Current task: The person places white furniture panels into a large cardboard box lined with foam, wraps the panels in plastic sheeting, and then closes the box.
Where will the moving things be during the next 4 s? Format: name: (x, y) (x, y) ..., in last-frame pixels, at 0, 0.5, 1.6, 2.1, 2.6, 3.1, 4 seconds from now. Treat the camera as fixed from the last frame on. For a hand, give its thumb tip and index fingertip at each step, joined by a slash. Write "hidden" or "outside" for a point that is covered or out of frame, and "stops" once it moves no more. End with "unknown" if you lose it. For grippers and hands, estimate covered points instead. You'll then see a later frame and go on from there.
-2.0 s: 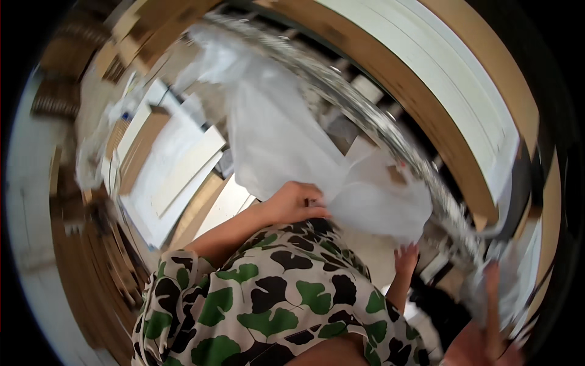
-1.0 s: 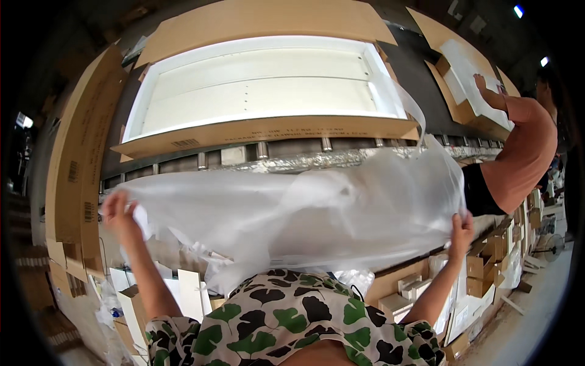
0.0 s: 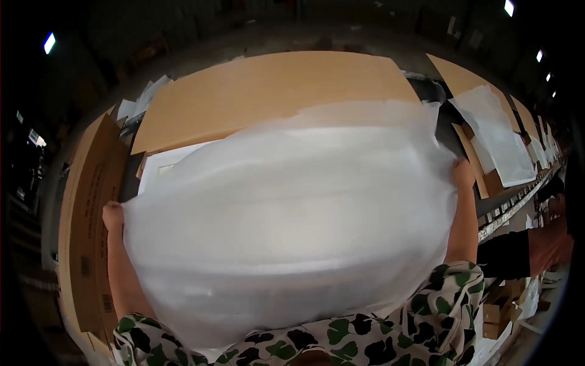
translucent white wrapping sheet: (292, 220) (240, 214) (253, 217) (250, 200) (239, 209) (117, 255) (117, 255)
large foam-lined cardboard box: (84, 215) (84, 215) (84, 215) (84, 215) (84, 215) (84, 215) (73, 290)
left hand: (118, 209)/(122, 208) (135, 170)/(129, 157) (212, 202)/(208, 187) (226, 167)/(215, 157) (239, 164)/(227, 156) (188, 201)/(185, 197) (89, 310)/(86, 309)
right hand: (455, 160)/(457, 160) (437, 156)/(444, 142) (377, 167)/(381, 152) (361, 156)/(362, 144) (310, 148)/(315, 142) (320, 148)/(325, 137) (120, 243)/(132, 237)

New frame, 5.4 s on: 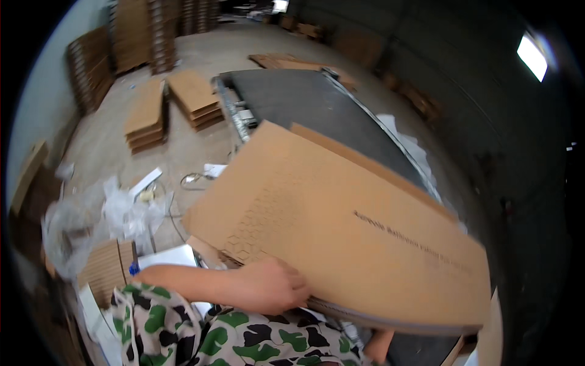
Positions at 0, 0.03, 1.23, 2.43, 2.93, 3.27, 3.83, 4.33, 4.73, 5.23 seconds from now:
large foam-lined cardboard box: (347, 229) (343, 224) (403, 294) (390, 268) (381, 270) (386, 272) (404, 288) (386, 286) (399, 277) (404, 278)
left hand: (299, 304)/(291, 293) (288, 295)/(282, 285) (311, 294)/(315, 286) (259, 97)/(257, 91) (263, 144)/(265, 138) (233, 128)/(232, 118) (298, 212)/(313, 214) (290, 196)/(319, 204) (306, 196)/(316, 198) (428, 117)/(439, 114)
right hand: (408, 288)/(402, 277) (403, 276)/(397, 265) (403, 362)/(402, 365) (389, 323)/(388, 327) (383, 329)/(380, 333) (392, 313)/(381, 324) (393, 317)/(380, 325) (389, 353)/(385, 365) (387, 353)/(387, 353) (372, 348)/(374, 353)

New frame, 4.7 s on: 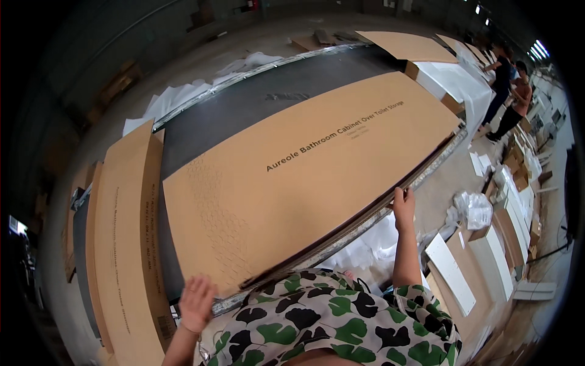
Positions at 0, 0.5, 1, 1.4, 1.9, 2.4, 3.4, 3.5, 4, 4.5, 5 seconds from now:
large foam-lined cardboard box: (306, 169) (313, 178) (313, 179) (313, 172) (312, 175) (315, 149) (409, 111) stops
long white foam strip: hidden (335, 196) (335, 196) (354, 206) (350, 212) hidden hidden hidden hidden hidden hidden
long white furniture panel: hidden hidden hidden hidden hidden (423, 307) (423, 307) (423, 307) (423, 304) (408, 312) (434, 289)
left hand: (212, 300)/(213, 288) (111, 112)/(109, 95) (284, 219)/(276, 187) (300, 243)/(306, 215) (271, 276)/(265, 247) (243, 267)/(248, 240) (444, 262)/(444, 261) (435, 257)/(432, 256) (409, 265)/(411, 265) (416, 279)/(412, 271) (443, 261)/(437, 256)
right hand: (398, 187)/(396, 186) (390, 208)/(395, 202) (387, 198)/(396, 192) (390, 194)/(398, 193) (395, 189)/(403, 186) (386, 170)/(393, 170) (403, 316)/(399, 318) (400, 311)/(395, 313) (394, 293)/(390, 297) (404, 305)/(395, 301) (438, 284)/(432, 283)

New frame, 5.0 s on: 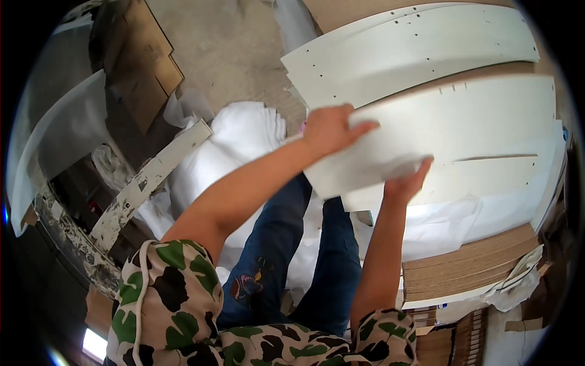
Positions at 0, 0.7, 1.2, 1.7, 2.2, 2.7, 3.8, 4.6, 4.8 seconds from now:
long white furniture panel: (439, 128) (427, 85) (461, 134) (350, 346) outside outside (154, 323) (165, 327) (161, 322)
left hand: (375, 129)/(348, 126) (340, 112)/(326, 98) (362, 224)/(349, 190) outside outside outside (211, 329)/(213, 326) (205, 340)/(197, 340) (207, 338)/(201, 339)
right hand: (430, 159)/(420, 148) (408, 119)/(392, 121) (458, 195)/(439, 179) (353, 285)/(325, 266) outside outside/(166, 339) (117, 313)/(123, 304) (116, 309)/(118, 302) (122, 294)/(129, 292)

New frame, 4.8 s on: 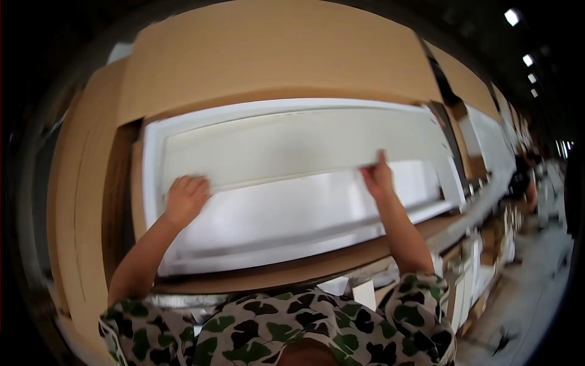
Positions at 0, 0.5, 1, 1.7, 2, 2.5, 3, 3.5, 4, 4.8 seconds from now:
long white furniture panel: (302, 146) (328, 146) (354, 141) (346, 134) stops
left hand: (206, 194)/(208, 181) (239, 189)/(241, 160) (264, 181)/(268, 156) (247, 175)/(249, 148) (253, 168)/(253, 141) (346, 285)/(359, 276) (334, 288)/(348, 280) (331, 283)/(336, 279) (329, 282)/(333, 279) (466, 263)/(466, 262)
right hand: (382, 151)/(368, 151) (378, 160)/(363, 169) (382, 156)/(373, 168) (434, 250)/(420, 255) (302, 358)/(301, 361) (302, 361)/(297, 365) (311, 348)/(309, 350) (317, 338)/(314, 338) (316, 347)/(312, 348) (412, 309)/(407, 312)

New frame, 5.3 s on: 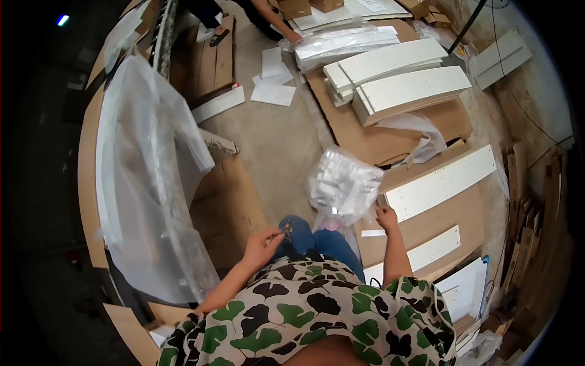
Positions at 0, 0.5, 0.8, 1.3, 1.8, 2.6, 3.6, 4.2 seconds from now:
long white furniture panel with drilled holes: (388, 60) (388, 60) (388, 60) (386, 63) (391, 67) (407, 72) (416, 99) (392, 158)
left hand: (282, 237)/(280, 233) (338, 86)/(335, 88) (354, 70)/(353, 65) (353, 69)/(351, 69) (359, 69)/(353, 66) (381, 80)/(370, 80) (369, 112)/(366, 108) (389, 126)/(383, 137)
right hand: (376, 208)/(377, 211) (380, 135)/(381, 140) (383, 101)/(392, 103) (365, 74)/(376, 84) (361, 78)/(372, 87) (401, 101)/(394, 107) (396, 129)/(394, 140) (344, 209)/(341, 223)

